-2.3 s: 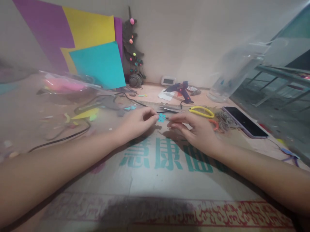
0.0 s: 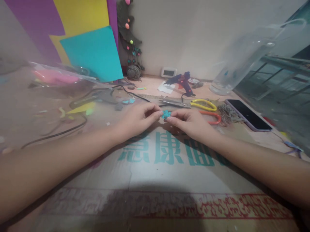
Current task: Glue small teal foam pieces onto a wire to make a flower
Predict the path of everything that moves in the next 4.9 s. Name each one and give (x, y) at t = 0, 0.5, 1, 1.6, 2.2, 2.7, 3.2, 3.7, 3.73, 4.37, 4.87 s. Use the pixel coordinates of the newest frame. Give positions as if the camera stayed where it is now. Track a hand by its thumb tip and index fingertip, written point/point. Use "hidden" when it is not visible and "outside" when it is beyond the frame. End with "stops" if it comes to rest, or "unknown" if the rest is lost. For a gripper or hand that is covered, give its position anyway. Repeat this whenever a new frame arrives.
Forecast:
left hand: (162, 114)/(160, 117) (164, 119)/(166, 117) (165, 115)/(161, 116) (161, 118)/(159, 121) (159, 119)/(157, 122) (161, 116)/(157, 120) (161, 117)/(158, 122) (162, 121)/(159, 125) (162, 121)/(159, 125) (162, 120)/(159, 123) (161, 118)/(158, 122)
right hand: (165, 119)/(167, 124) (164, 118)/(167, 123) (164, 119)/(167, 125) (165, 120)/(166, 124) (173, 115)/(171, 114) (175, 110)/(177, 121) (172, 110)/(165, 110) (168, 113)/(167, 120) (168, 112)/(167, 120) (166, 117)/(166, 119) (163, 119)/(165, 120)

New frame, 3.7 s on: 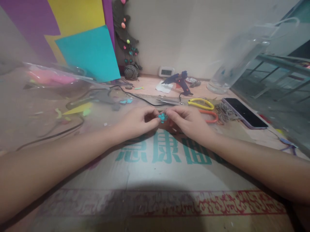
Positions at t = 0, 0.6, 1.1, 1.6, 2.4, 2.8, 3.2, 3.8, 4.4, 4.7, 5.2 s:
left hand: (160, 121)/(157, 125) (159, 119)/(157, 122) (158, 117)/(155, 121) (162, 118)/(160, 119) (160, 116)/(158, 116) (160, 114)/(159, 115) (161, 116)/(160, 115) (164, 118)/(161, 122) (164, 115)/(164, 121) (162, 117)/(160, 121) (162, 115)/(159, 123)
right hand: (166, 112)/(164, 120) (163, 117)/(164, 119) (161, 118)/(162, 120) (165, 113)/(168, 118) (166, 119)/(167, 123) (165, 120)/(168, 124) (168, 113)/(172, 118) (167, 113)/(169, 121) (166, 115)/(168, 119) stops

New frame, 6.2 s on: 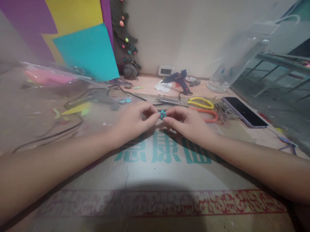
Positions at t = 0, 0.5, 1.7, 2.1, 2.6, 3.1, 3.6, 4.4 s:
left hand: (158, 115)/(154, 121) (158, 115)/(154, 121) (159, 119)/(154, 123) (160, 122)/(156, 126) (158, 120)/(155, 124) (159, 121)/(157, 124) (158, 122)/(156, 125) (153, 105)/(157, 106)

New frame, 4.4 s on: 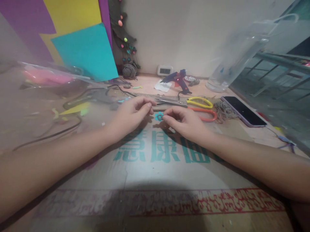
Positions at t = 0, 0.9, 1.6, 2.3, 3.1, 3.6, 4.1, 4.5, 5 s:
teal foam flower: (159, 117) (159, 117) (158, 118) (158, 119) (159, 115) (157, 110) (158, 112) (158, 113) (146, 95)
scissors with red and yellow handles: (190, 105) (190, 105) (190, 105) (190, 105) (190, 105) (190, 105) (189, 105) (215, 72) (198, 105)
strand of jute twine: hidden hidden hidden hidden hidden (171, 117) (173, 117) (173, 118) (163, 107)
left hand: (152, 104)/(156, 106) (151, 112)/(155, 110) (150, 113)/(152, 112) (154, 107)/(155, 106) (160, 114)/(156, 121) (156, 109)/(152, 118) (158, 111)/(154, 118) (157, 111)/(153, 119) (146, 95)/(145, 105)
right hand: (162, 117)/(163, 121) (162, 118)/(162, 121) (162, 119)/(162, 122) (162, 119)/(162, 122) (163, 116)/(163, 121) (191, 100)/(185, 96) (197, 110)/(183, 100) (201, 87)/(196, 72) (184, 120)/(181, 104)

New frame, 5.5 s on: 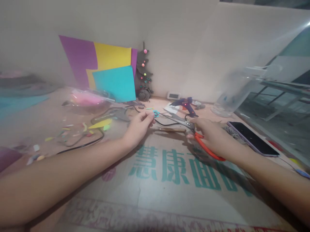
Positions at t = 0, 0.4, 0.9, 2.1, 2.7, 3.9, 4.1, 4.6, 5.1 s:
teal foam flower: (156, 114) (162, 119) (164, 122) hidden (163, 120) (168, 128) (168, 125) stops
scissors with red and yellow handles: (195, 130) (191, 130) (192, 131) (191, 131) hidden (178, 149) stops
dark blue hot glue gun: (184, 103) (184, 103) (184, 103) (184, 103) (184, 103) (185, 103) (189, 100) (206, 122) (199, 134)
strand of jute twine: (167, 124) hidden hidden hidden (172, 137) hidden hidden hidden hidden
left hand: (155, 114)/(154, 121) (161, 119)/(157, 126) (164, 122)/(160, 128) (164, 127)/(161, 131) (162, 120)/(159, 127) (166, 128)/(163, 129) (166, 126)/(163, 130) (165, 126)/(161, 130) (164, 127)/(161, 130)

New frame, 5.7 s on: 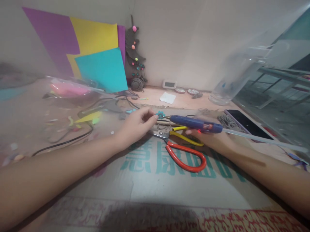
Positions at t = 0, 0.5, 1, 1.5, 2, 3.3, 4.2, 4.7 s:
dark blue hot glue gun: (194, 123) (195, 123) (194, 123) (195, 123) (202, 116) (185, 92) stops
thin brown stick: (169, 124) (169, 124) (169, 124) (169, 124) (169, 124) (166, 124) (191, 97) hidden
right hand: (183, 129)/(191, 130) (184, 129)/(191, 131) (183, 130)/(192, 131) (183, 129)/(193, 131) (191, 120)/(192, 121) (169, 123)/(166, 120) (195, 103)/(189, 99) unknown

